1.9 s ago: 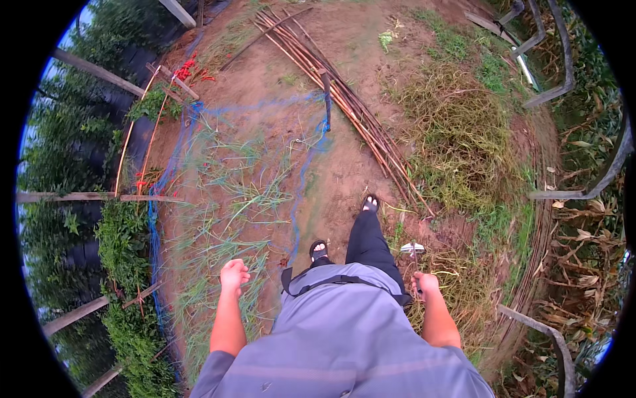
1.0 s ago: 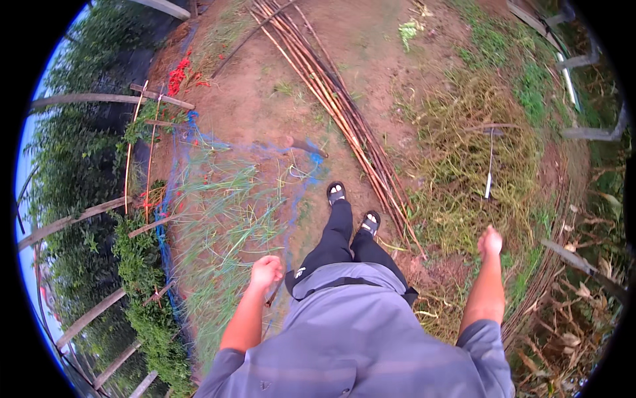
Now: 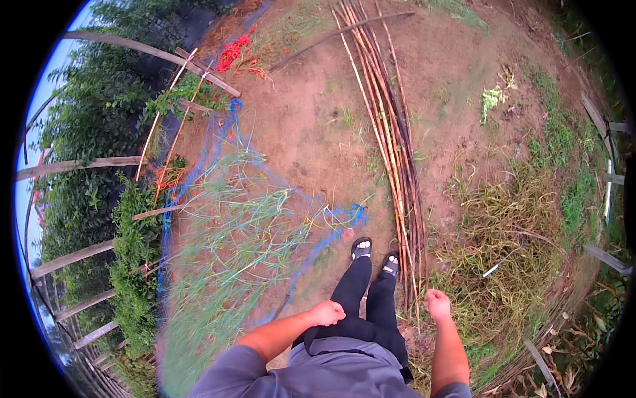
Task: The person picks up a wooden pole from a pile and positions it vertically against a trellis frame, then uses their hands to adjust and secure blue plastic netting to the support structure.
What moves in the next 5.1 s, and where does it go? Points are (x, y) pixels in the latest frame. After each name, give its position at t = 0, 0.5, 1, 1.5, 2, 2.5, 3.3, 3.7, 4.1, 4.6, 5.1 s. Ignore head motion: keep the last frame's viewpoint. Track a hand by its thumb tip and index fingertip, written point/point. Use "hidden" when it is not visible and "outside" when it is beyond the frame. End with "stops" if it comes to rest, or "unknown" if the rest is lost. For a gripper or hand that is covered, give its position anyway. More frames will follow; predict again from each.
long dark brown wooden pole: hidden (402, 169) (402, 169) (404, 157) (412, 161) (426, 250) (450, 239) (392, 200) (358, 241) (341, 261) (285, 281)
left hand: (345, 316)/(343, 318) (350, 321)/(345, 328) (346, 321)/(340, 330) (348, 319)/(342, 328) (348, 315)/(343, 324) (414, 232)/(419, 239) (461, 230)/(465, 238) (403, 235)/(415, 224) (356, 247)/(365, 257) (349, 290)/(357, 290) (279, 293)/(282, 294)
right hand: (428, 293)/(427, 292) (402, 264)/(400, 265) (407, 244)/(410, 243) (409, 237)/(414, 237) (421, 270)/(416, 275) (441, 384)/(431, 387) (437, 397)/(435, 393) (466, 382)/(466, 375) (532, 396)/(539, 385) (562, 375)/(552, 377) (557, 370)/(531, 394)

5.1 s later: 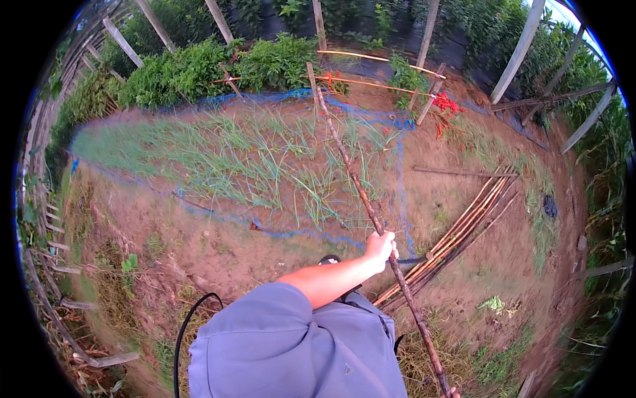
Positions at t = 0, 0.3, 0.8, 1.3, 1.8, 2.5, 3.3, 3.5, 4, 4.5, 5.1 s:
long dark brown wooden pole: (382, 234) (359, 216) (359, 211) (379, 243) (360, 215) (339, 230) (259, 161) (264, 161) (243, 160) (239, 158) (249, 160)
left hand: (393, 234)/(391, 237) (371, 219)/(369, 223) (371, 213)/(370, 217) (398, 250)/(397, 262) (369, 211)/(368, 217) (354, 225)/(353, 230) (282, 167)/(279, 171) (285, 169)/(284, 173) (262, 166)/(260, 169) (260, 164)/(258, 167) (273, 170)/(270, 174)
right hand: outside (463, 387)/(441, 394) (460, 388)/(437, 393) outside (476, 376)/(454, 384) (483, 383)/(464, 393) (370, 278)/(343, 288) (387, 296)/(357, 302) (326, 257)/(301, 260) (314, 252)/(290, 258) (353, 302)/(320, 305)

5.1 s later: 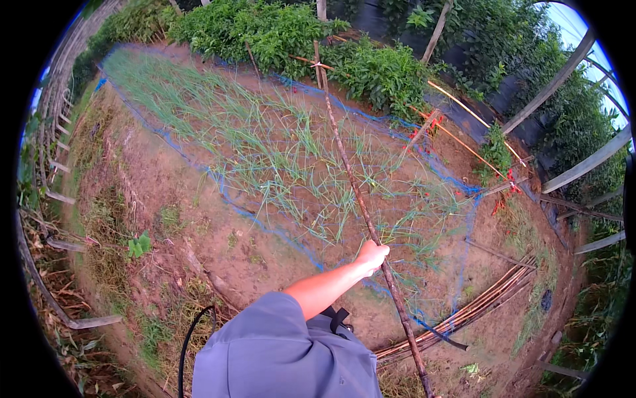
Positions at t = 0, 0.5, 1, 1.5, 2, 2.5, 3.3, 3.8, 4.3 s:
long dark brown wooden pole: (375, 240) (383, 234) (385, 232) (381, 235) (378, 236) (373, 231) (381, 247) (392, 247) (379, 248)
left hand: (387, 249)/(384, 254) (393, 242)/(388, 249) (397, 241)/(391, 248) (394, 244)/(389, 250) (385, 233)/(383, 237) (380, 226)/(377, 231) (389, 251)/(384, 252) (406, 269)/(403, 269) (390, 244)/(387, 249)
right hand: outside outside outside outside outside (430, 386)/(419, 387) outside outside outside

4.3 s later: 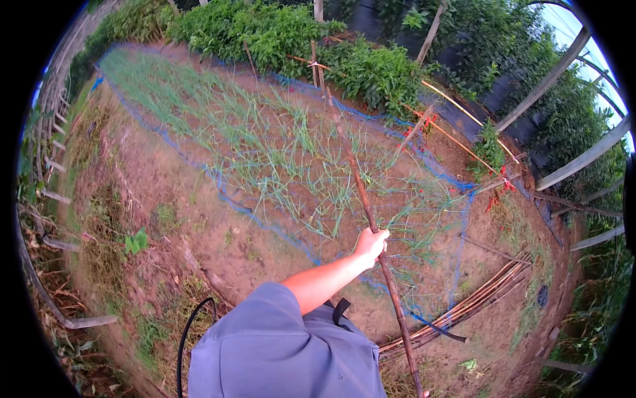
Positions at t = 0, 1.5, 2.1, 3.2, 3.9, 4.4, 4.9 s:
long dark brown wooden pole: (377, 237) (386, 237) (409, 257) (372, 316) (407, 311) (437, 358) (410, 359)
left hand: (387, 233)/(384, 238) (397, 235)/(395, 238) (426, 266)/(421, 268) (382, 309)/(385, 316) (409, 300)/(411, 305) (362, 342)/(351, 340) (326, 324)/(325, 320)
right hand: outside outside outside (532, 373)/(523, 378) (543, 358)/(535, 362) (553, 330)/(543, 339) (583, 332)/(571, 327)

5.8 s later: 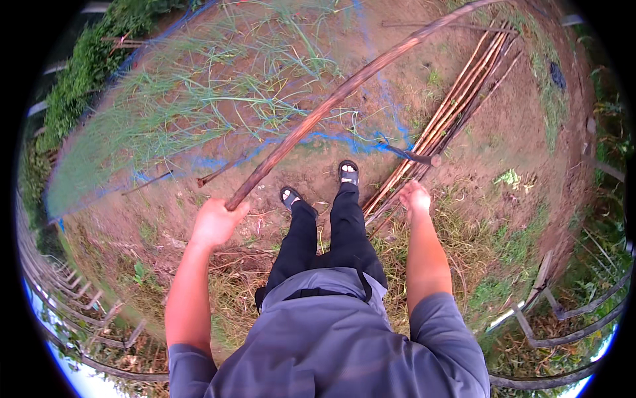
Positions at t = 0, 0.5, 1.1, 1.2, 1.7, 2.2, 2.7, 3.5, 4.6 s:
long dark brown wooden pole: (323, 109) (298, 155) (245, 133) (242, 138) (226, 149) (214, 174) (206, 194) (166, 240) (183, 241)
blue plastic netting: (383, 145) (383, 145) (383, 145) (383, 145) (383, 145) (383, 145) (383, 145) (383, 145) (370, 142)
left hand: (248, 208)/(235, 220) (287, 262)/(285, 273) (275, 259)/(277, 268) (271, 262)/(272, 271) (268, 263)/(270, 271) (266, 277)/(269, 284) (274, 284)/(279, 290) (284, 292)/(291, 298) (301, 300)/(308, 304)
right hand: (414, 181)/(410, 183) (410, 156)/(410, 157) (397, 167)/(401, 165) (401, 166)/(402, 164) (390, 167)/(390, 166) (354, 163)/(355, 159) (349, 185)/(352, 181) (370, 187)/(371, 190) (359, 126)/(361, 120)

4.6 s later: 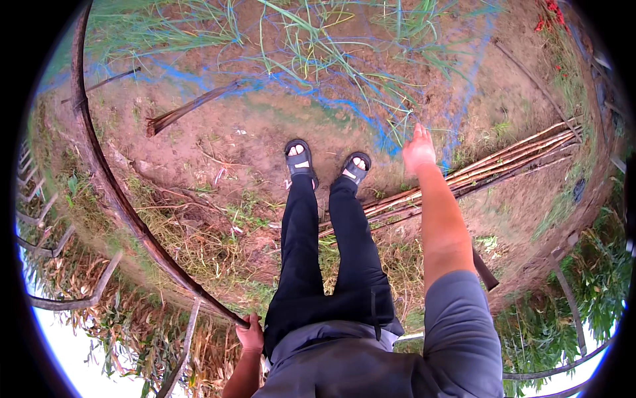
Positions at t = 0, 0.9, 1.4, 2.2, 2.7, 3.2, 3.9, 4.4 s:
long dark brown wooden pole: (114, 197) (113, 211) (116, 210) (118, 194) (122, 165) (143, 162) (129, 167) (149, 186)
blue plastic netting: (397, 145) (404, 147) (399, 149) (396, 142) (385, 141) (411, 150) (408, 144) (403, 144)
left hand: (253, 314)/(260, 320) (260, 312)/(267, 318) (260, 311)/(267, 318) (262, 308)/(268, 313) (258, 304)/(264, 310) (256, 299)/(261, 306) (259, 299)/(265, 306) (264, 304)/(270, 311)
right hand: (411, 135)/(415, 126) (414, 120)/(416, 123) (400, 134)/(402, 137) (419, 111)/(416, 111) (397, 120)/(422, 109) (441, 136)/(438, 134) (428, 103)/(423, 100) (416, 116)/(418, 111)

